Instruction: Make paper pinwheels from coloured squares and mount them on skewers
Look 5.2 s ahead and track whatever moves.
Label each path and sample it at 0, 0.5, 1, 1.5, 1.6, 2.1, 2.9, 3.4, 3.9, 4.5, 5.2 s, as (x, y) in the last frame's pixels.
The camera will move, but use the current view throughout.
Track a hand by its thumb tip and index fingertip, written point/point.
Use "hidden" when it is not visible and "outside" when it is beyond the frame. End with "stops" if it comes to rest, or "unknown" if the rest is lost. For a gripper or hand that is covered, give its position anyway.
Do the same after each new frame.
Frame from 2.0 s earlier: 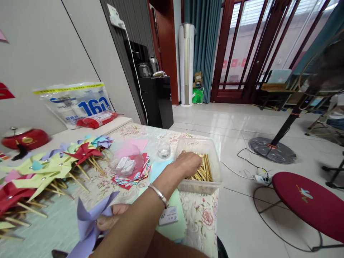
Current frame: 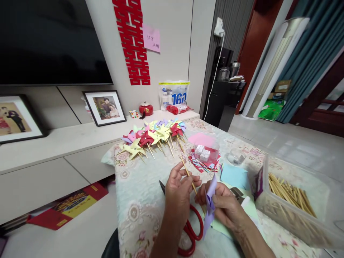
purple paper pinwheel: (210, 204) (219, 205) (214, 198) (216, 199) (216, 199) (216, 195) stops
wooden skewer: (189, 176) (192, 179) (201, 178) (207, 181) (208, 181) (208, 183) (212, 185) (212, 185) (214, 184) stops
left hand: (195, 173)/(184, 162) (195, 174)/(190, 164) (203, 182)/(203, 174) (205, 186)/(211, 177) (205, 186)/(211, 177) (208, 188)/(212, 181) (211, 193)/(217, 181) (206, 196)/(218, 183) (205, 197)/(218, 185) (201, 197)/(219, 184) (202, 197)/(219, 185)
right hand: (214, 200)/(207, 198) (222, 203)/(218, 203) (219, 191)/(214, 196) (224, 190)/(215, 192) (226, 191)/(215, 192) (224, 186)/(215, 189) (227, 187)/(217, 189) (225, 188)/(218, 188) (226, 188)/(218, 188) (225, 190)/(218, 190) (227, 192)/(219, 191)

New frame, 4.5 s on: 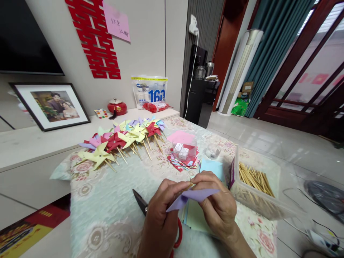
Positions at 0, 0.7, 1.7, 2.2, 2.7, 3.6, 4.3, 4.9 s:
purple paper pinwheel: (191, 197) (191, 199) (192, 204) (195, 205) (192, 202) (183, 201) (181, 186) (182, 188)
wooden skewer: (189, 188) (189, 189) (163, 201) (164, 202) (161, 200) hidden (175, 214) hidden
left hand: (176, 203)/(193, 186) (176, 203)/(193, 188) (173, 208)/(192, 192) (176, 209)/(192, 193) (173, 206)/(190, 192) (187, 221)/(184, 211) (184, 186)/(181, 196) (187, 189)/(182, 201)
right hand: (200, 191)/(192, 194) (201, 193)/(192, 195) (203, 197)/(195, 199) (204, 198)/(197, 199) (202, 195)/(196, 190) (187, 198)/(190, 202) (196, 181)/(191, 170) (196, 182)/(187, 179)

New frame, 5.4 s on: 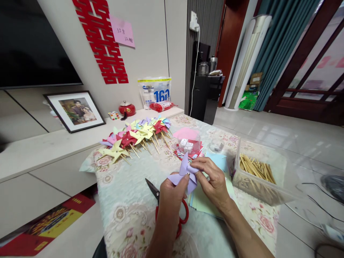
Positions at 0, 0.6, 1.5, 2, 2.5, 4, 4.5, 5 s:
purple paper pinwheel: (186, 173) (175, 169) (169, 168) (170, 165) (172, 163) (169, 158) (161, 162) (160, 163)
wooden skewer: hidden (175, 188) (173, 193) (174, 192) hidden (177, 186) (174, 177) (174, 180)
left hand: (189, 176)/(187, 184) (180, 170)/(176, 183) (173, 169)/(171, 176) (170, 168)/(166, 170) (172, 172)/(170, 171) (163, 171)/(162, 168) (155, 166)/(154, 158) (156, 167)/(149, 156)
right hand: (198, 170)/(190, 167) (197, 168)/(193, 164) (182, 179)/(180, 180) (174, 211)/(179, 208) (174, 210)/(177, 207) (175, 198)/(177, 199) (181, 186)/(180, 195) (180, 188)/(177, 196)

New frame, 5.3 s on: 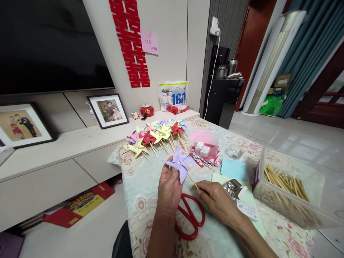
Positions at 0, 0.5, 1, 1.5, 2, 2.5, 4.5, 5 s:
purple paper pinwheel: (179, 163) (179, 163) (189, 153) (181, 152) (183, 140) (177, 110) (148, 140) (149, 139)
wooden skewer: (192, 181) (192, 183) (197, 175) (192, 175) (193, 164) (184, 126) (155, 156) (156, 155)
left hand: (178, 167)/(172, 157) (178, 167)/(172, 156) (177, 165)/(179, 160) (196, 172)/(197, 176) (188, 168)/(189, 166) (190, 166)/(190, 165) unknown
right hand: (198, 190)/(194, 197) (197, 191)/(198, 201) (198, 184)/(195, 189) (195, 185)/(193, 189) (196, 173)/(196, 179) (187, 133)/(187, 133) (161, 163)/(159, 164) (177, 230)/(175, 232)

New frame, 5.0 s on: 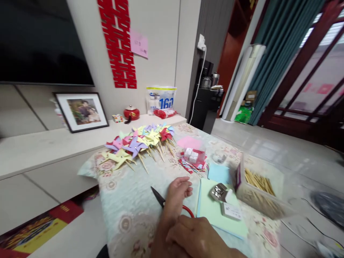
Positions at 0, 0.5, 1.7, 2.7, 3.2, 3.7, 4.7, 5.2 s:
light blue paper square: (220, 173) (220, 173) (220, 173) (220, 173) (218, 177) (219, 170) (195, 165) (185, 182)
left hand: (192, 181)/(188, 178) (194, 184)/(191, 180) (194, 184)/(191, 180) (195, 183)/(191, 181) (194, 184)/(191, 181) (194, 184)/(191, 181) (181, 170)/(193, 175) (185, 178)/(182, 173)
right hand: (172, 247)/(170, 250) outside (220, 168)/(214, 169) (217, 172)/(207, 174) (216, 172)/(210, 173) (212, 166)/(217, 167) (198, 179)/(199, 181) (198, 166)/(195, 169)

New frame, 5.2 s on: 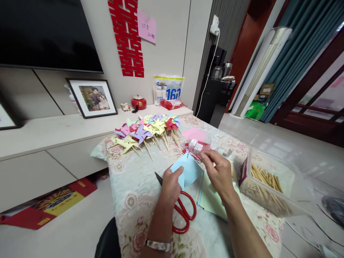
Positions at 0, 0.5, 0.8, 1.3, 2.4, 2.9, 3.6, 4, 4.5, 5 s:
light blue paper square: (187, 170) (189, 168) (190, 167) (168, 180) (184, 247) (179, 235) (178, 233) (178, 228) (179, 230) (185, 231)
left hand: (187, 167)/(184, 162) (191, 167)/(188, 160) (193, 171)/(187, 162) (169, 181)/(163, 174) outside/(179, 245) (165, 250)/(168, 246) (165, 241)/(162, 221) outside/(183, 238) outside/(180, 243) (176, 249)/(180, 235)
right hand: (201, 155)/(198, 158) (196, 166)/(196, 157) (197, 165)/(197, 157) (187, 178)/(184, 178) (203, 254)/outside (192, 243)/(184, 218) (188, 230)/(183, 207) (191, 238)/(183, 227) outside/(189, 243) (209, 234)/(201, 227)

